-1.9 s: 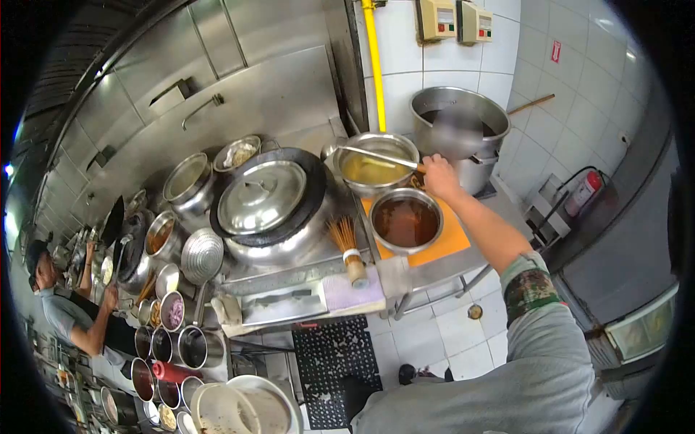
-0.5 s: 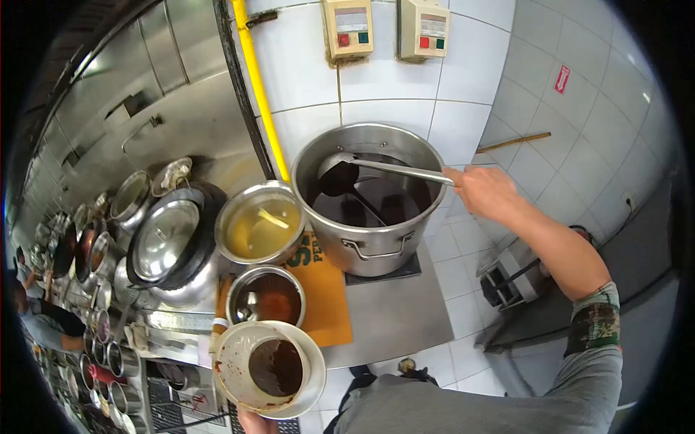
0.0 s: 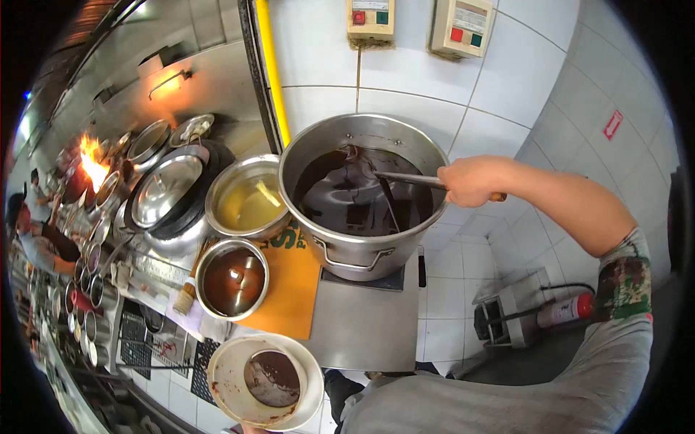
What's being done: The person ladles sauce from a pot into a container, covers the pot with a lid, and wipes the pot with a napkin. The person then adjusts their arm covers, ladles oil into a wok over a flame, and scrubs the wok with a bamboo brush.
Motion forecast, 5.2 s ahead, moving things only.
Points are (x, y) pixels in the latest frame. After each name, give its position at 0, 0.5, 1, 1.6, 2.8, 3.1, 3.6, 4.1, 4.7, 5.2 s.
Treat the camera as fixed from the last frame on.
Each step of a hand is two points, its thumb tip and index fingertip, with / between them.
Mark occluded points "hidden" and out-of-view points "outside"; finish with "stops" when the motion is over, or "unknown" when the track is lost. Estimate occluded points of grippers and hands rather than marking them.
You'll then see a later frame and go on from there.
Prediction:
steel ladle with wooden handle: (410, 179) (420, 204) (441, 188) (465, 172) (480, 192) (484, 195) (516, 161) (515, 137) (551, 109) (590, 117)
translucent plastic container: (256, 380) (310, 414) (341, 411) (393, 380) (399, 385) (392, 389) (361, 266) (327, 188) (337, 187) (336, 165)
shallow white bowl: (278, 385) (329, 415) (368, 396) (414, 360) (422, 375) (420, 389) (392, 301) (354, 232) (358, 235) (351, 211)
left hand: (241, 409)/(246, 395) outside outside/(351, 426) (425, 401)/(404, 396) (425, 414)/(408, 407) (420, 424)/(398, 416) (378, 340)/(355, 317) (338, 249)/(322, 246) (341, 246)/(325, 243) (334, 220)/(323, 215)
right hand: (452, 199)/(456, 185) (450, 211)/(457, 208) (460, 187)/(467, 192) (493, 161)/(495, 173) (504, 194)/(496, 204) (504, 184)/(499, 201) (530, 137)/(511, 159) (529, 114)/(501, 138) (555, 82)/(554, 89) (593, 106)/(584, 128)

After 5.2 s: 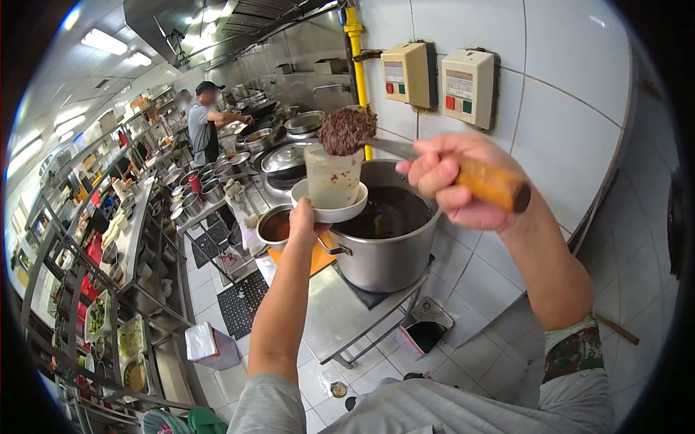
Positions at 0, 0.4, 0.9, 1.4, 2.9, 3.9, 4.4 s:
steel ladle with wooden handle: (391, 146) (385, 185) (383, 173) (438, 191) (391, 226) (429, 216) (416, 226)
translucent plastic container: (333, 177) (331, 178) (326, 176) (303, 180) (273, 341) (286, 333) (280, 313)
shallow white bowl: (330, 206) (331, 206) (330, 204) (319, 210) (298, 346) (319, 341) (311, 329)
left hand: (309, 199)/(317, 201) (309, 199)/(318, 202) (306, 201)/(315, 203) (287, 212)/(295, 211) (264, 367)/(271, 356) (298, 371)/(291, 357) (284, 354)/(284, 342)
right hand: (422, 138)/(405, 163) (403, 229)/(416, 239) (424, 252)/(426, 244) (451, 226)/(455, 226) (408, 229)/(415, 232) (452, 220)/(448, 228) (437, 232)/(431, 242)

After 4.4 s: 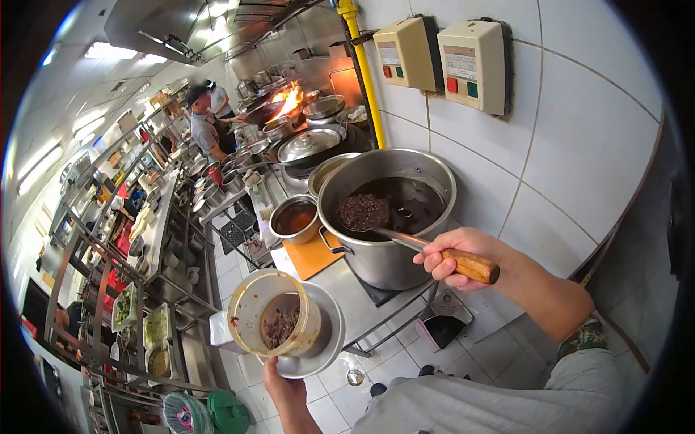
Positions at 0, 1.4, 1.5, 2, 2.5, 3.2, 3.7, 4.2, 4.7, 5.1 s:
steel ladle with wooden handle: (404, 239) (394, 211) (384, 197) (315, 198) (341, 218) (416, 181) (421, 204) (413, 206) (410, 204) (392, 188)
translucent plastic container: (273, 316) (299, 200) (300, 199) (322, 185) stops
shallow white bowl: (302, 333) (305, 232) (306, 232) (322, 216) stops
left hand: (272, 356)/(276, 343) (276, 231)/(290, 230) (277, 229)/(291, 228) (297, 209)/(309, 208) (296, 213)/(311, 213) stops
right hand: (428, 246)/(421, 257) (426, 199)/(422, 220) (420, 182)/(419, 207) (369, 213)/(377, 234) (396, 309)/(409, 279) (452, 238)/(455, 213) (457, 227)/(460, 232) (432, 209)/(437, 216) (439, 197)/(434, 214) (420, 171)/(409, 200)

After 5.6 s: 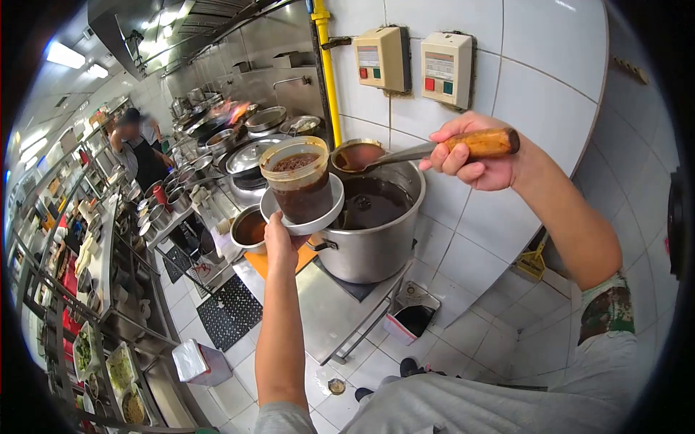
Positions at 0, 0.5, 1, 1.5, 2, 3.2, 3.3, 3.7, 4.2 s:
steel ladle with wooden handle: (408, 154) (372, 116) (375, 149) (340, 170) (193, 242) (100, 256) (98, 255) (96, 251) (100, 245)
translucent plastic container: (299, 180) (301, 180) (299, 183) (281, 196) (179, 250) (103, 275) stops
shallow white bowl: (304, 210) (304, 212) (304, 213) (292, 224) (190, 273) (108, 282) (106, 281) (104, 277) (106, 275)
left hand: (280, 210)/(290, 212) (279, 209)/(290, 210) (279, 212)/(290, 210) (264, 231)/(273, 228) (169, 284)/(178, 279) (103, 291)/(104, 290) (101, 290)/(103, 289) (102, 284)/(103, 286) (105, 279)/(107, 284)
right hand: (435, 133)/(425, 160) (431, 78)/(413, 121) (437, 188)/(442, 197) (457, 251)/(440, 211) (290, 316)/(269, 283) (125, 263)/(119, 253) (120, 260)/(115, 251) (112, 249)/(108, 243) (114, 232)/(111, 231)

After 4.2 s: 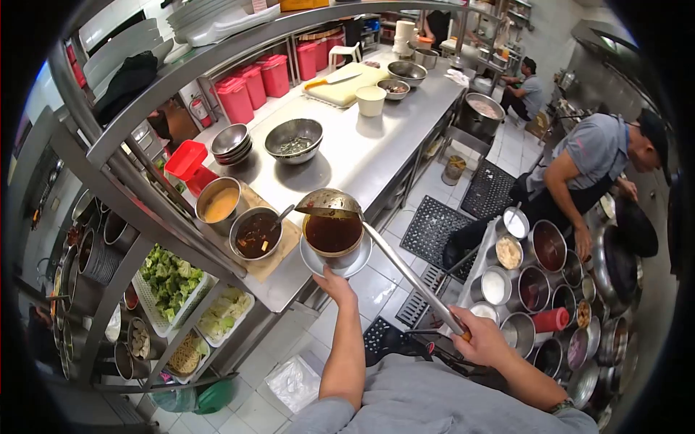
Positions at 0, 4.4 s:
left hand: (324, 265)/(318, 263) (571, 405)/(574, 396)

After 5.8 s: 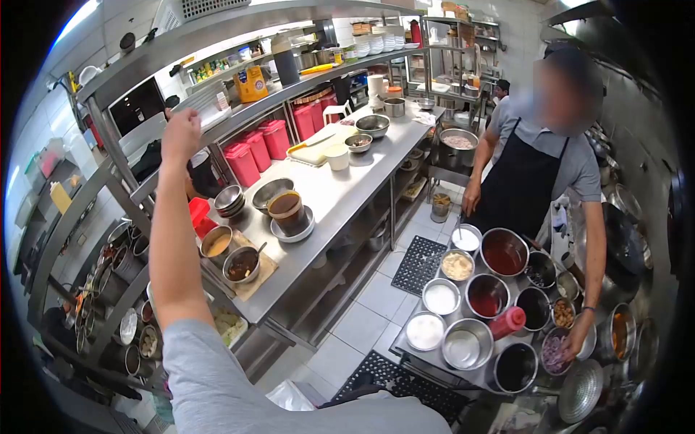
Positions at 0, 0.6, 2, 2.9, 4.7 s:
white paper napkin: hidden (192, 127) (176, 92) (589, 433) hidden
left hand: (195, 116)/(194, 114) (202, 116)/(201, 115) (159, 88)/(167, 87) (587, 433)/(590, 428) (597, 395)/(595, 397)

